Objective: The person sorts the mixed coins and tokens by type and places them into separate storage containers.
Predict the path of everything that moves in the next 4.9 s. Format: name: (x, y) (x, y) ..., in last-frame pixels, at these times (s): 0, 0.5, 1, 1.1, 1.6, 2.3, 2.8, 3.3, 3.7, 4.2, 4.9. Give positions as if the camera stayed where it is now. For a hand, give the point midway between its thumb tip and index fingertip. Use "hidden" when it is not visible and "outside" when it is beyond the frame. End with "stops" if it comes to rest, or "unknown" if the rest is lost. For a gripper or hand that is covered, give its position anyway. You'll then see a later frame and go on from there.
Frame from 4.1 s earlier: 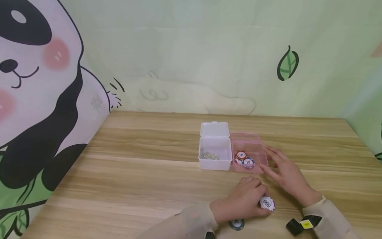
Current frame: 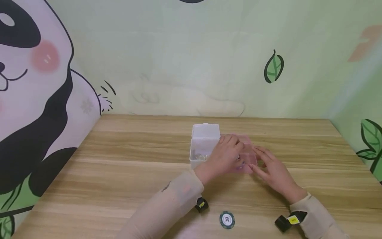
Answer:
green 20 poker chip: (227, 220) (227, 220) (227, 220) (227, 220) (227, 220) (227, 219) (227, 220) (227, 219) (227, 211) (228, 195) (232, 172)
left hand: (235, 150) (237, 156) (233, 169) (233, 173) (227, 195) (222, 212) (223, 213) (222, 211) (223, 205) (223, 191) (227, 168)

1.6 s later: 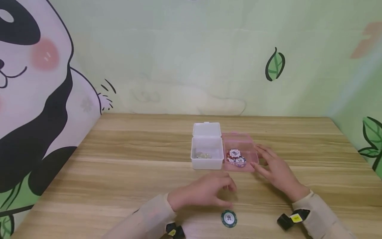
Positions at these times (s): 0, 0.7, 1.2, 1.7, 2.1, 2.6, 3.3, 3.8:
green 20 poker chip: (229, 218) (229, 218) (229, 219) (229, 218) (229, 210) (230, 194) (233, 170) (235, 158)
left hand: (228, 193) (224, 210) (224, 212) (224, 210) (224, 204) (225, 190) (228, 166) (229, 156)

